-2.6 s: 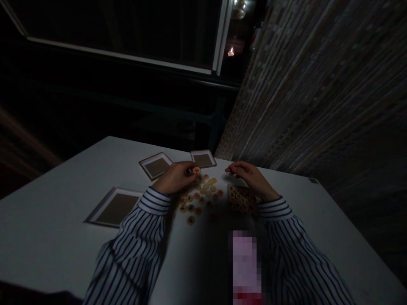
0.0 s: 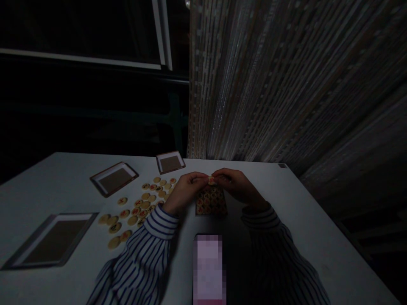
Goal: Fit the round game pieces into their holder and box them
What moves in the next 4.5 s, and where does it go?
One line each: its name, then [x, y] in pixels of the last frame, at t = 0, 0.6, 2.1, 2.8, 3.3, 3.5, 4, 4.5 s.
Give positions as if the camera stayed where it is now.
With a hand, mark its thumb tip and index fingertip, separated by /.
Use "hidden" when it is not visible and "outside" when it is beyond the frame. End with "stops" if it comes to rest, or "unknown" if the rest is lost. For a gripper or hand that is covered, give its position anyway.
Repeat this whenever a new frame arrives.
left hand: [211, 180]/[210, 179] [210, 179]/[209, 178] [198, 188]/[200, 188] [197, 189]/[199, 189] [198, 188]/[199, 188] [198, 188]/[199, 189] [198, 188]/[200, 189] [194, 187]/[197, 185]
right hand: [214, 179]/[211, 178] [210, 186]/[207, 177] [224, 195]/[220, 192] [223, 195]/[220, 192] [224, 193]/[220, 195] [224, 193]/[220, 195] [224, 195]/[220, 195] [224, 191]/[221, 189]

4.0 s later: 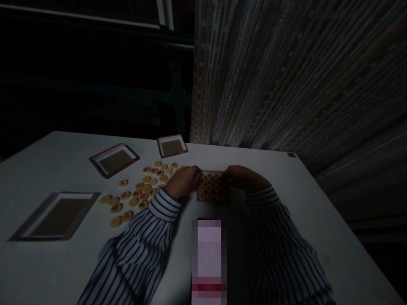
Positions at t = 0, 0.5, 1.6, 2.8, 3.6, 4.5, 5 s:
round wooden game piece with red character: hidden hidden hidden hidden [199, 167] [208, 169] [207, 168]
left hand: [200, 174]/[202, 175] [196, 173]/[199, 171] [179, 171]/[180, 171] [190, 180]/[189, 180] [200, 170]/[202, 167] [210, 176]/[207, 165] [207, 169]/[205, 165]
right hand: [227, 182]/[223, 182] [227, 178]/[225, 176] [222, 171]/[219, 168] [222, 176]/[217, 171] [218, 169]/[214, 168] [211, 167]/[211, 164] [210, 168]/[211, 165]

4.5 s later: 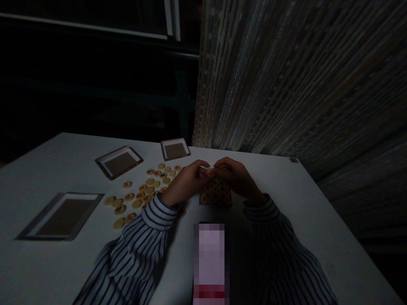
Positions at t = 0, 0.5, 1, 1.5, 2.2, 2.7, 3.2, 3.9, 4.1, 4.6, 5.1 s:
left hand: [213, 179]/[210, 168] [210, 172]/[209, 168] [210, 168]/[211, 168] [211, 171]/[211, 167] [210, 169]/[213, 167] [208, 168]/[211, 168] [208, 167]/[210, 166] [207, 170]/[208, 167] [205, 172]/[206, 167] stops
right hand: [214, 171]/[214, 168] [213, 171]/[214, 168] [210, 174]/[212, 169] [213, 170]/[212, 169] [213, 173]/[211, 168] [213, 175]/[210, 169] [212, 174]/[209, 168] [213, 177]/[212, 170] [218, 177]/[217, 171] [220, 183]/[219, 180] [221, 183]/[221, 182]

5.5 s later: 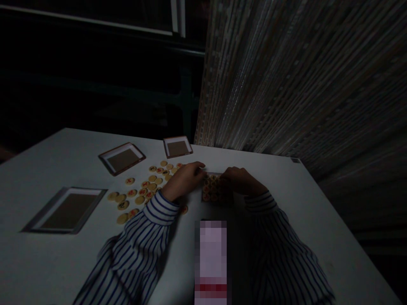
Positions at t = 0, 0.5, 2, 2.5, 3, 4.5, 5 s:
left hand: [205, 172]/[207, 167] [205, 172]/[206, 168] [179, 187]/[181, 186] [178, 232]/[184, 230] [178, 231]/[183, 229] [131, 196]/[138, 193] [132, 196]/[139, 193]
right hand: [223, 181]/[222, 181] [224, 182]/[223, 183] [228, 199]/[224, 196] [220, 218]/[213, 209] [222, 216]/[213, 209] [165, 193]/[165, 192] [153, 194]/[154, 192]

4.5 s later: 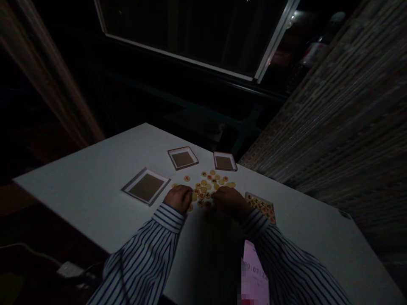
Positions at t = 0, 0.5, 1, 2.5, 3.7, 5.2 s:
round wooden game piece with red character: hidden hidden hidden [206, 193] [245, 197] [253, 200]
left hand: [190, 192]/[192, 191] [190, 193]/[193, 192] [190, 193]/[193, 192] [210, 196]/[207, 189] [252, 199]/[244, 194] [256, 201]/[252, 198]
right hand: [215, 199]/[213, 198] [205, 197]/[203, 195] [205, 199]/[202, 194] [208, 197]/[205, 188] [262, 203]/[257, 208] [254, 204]/[250, 197]

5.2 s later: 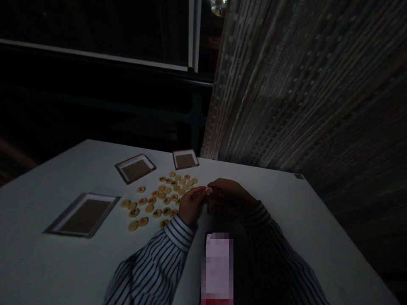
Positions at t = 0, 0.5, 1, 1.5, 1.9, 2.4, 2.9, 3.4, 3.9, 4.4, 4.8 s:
round wooden game piece with red character: [208, 191] [208, 190] [217, 186] hidden hidden hidden hidden hidden hidden hidden hidden
left hand: [208, 191]/[208, 189] [207, 191]/[207, 188] [207, 197]/[208, 193] [207, 201]/[211, 196] [206, 202]/[211, 198] stops
right hand: [210, 194]/[206, 189] [207, 195]/[205, 191] [219, 189]/[216, 184] [222, 195]/[220, 189] [220, 195]/[220, 193] [220, 197]/[221, 194] [220, 197]/[221, 194] [220, 197]/[222, 197] [220, 197]/[221, 195] [220, 196]/[221, 195] [225, 194]/[223, 190]

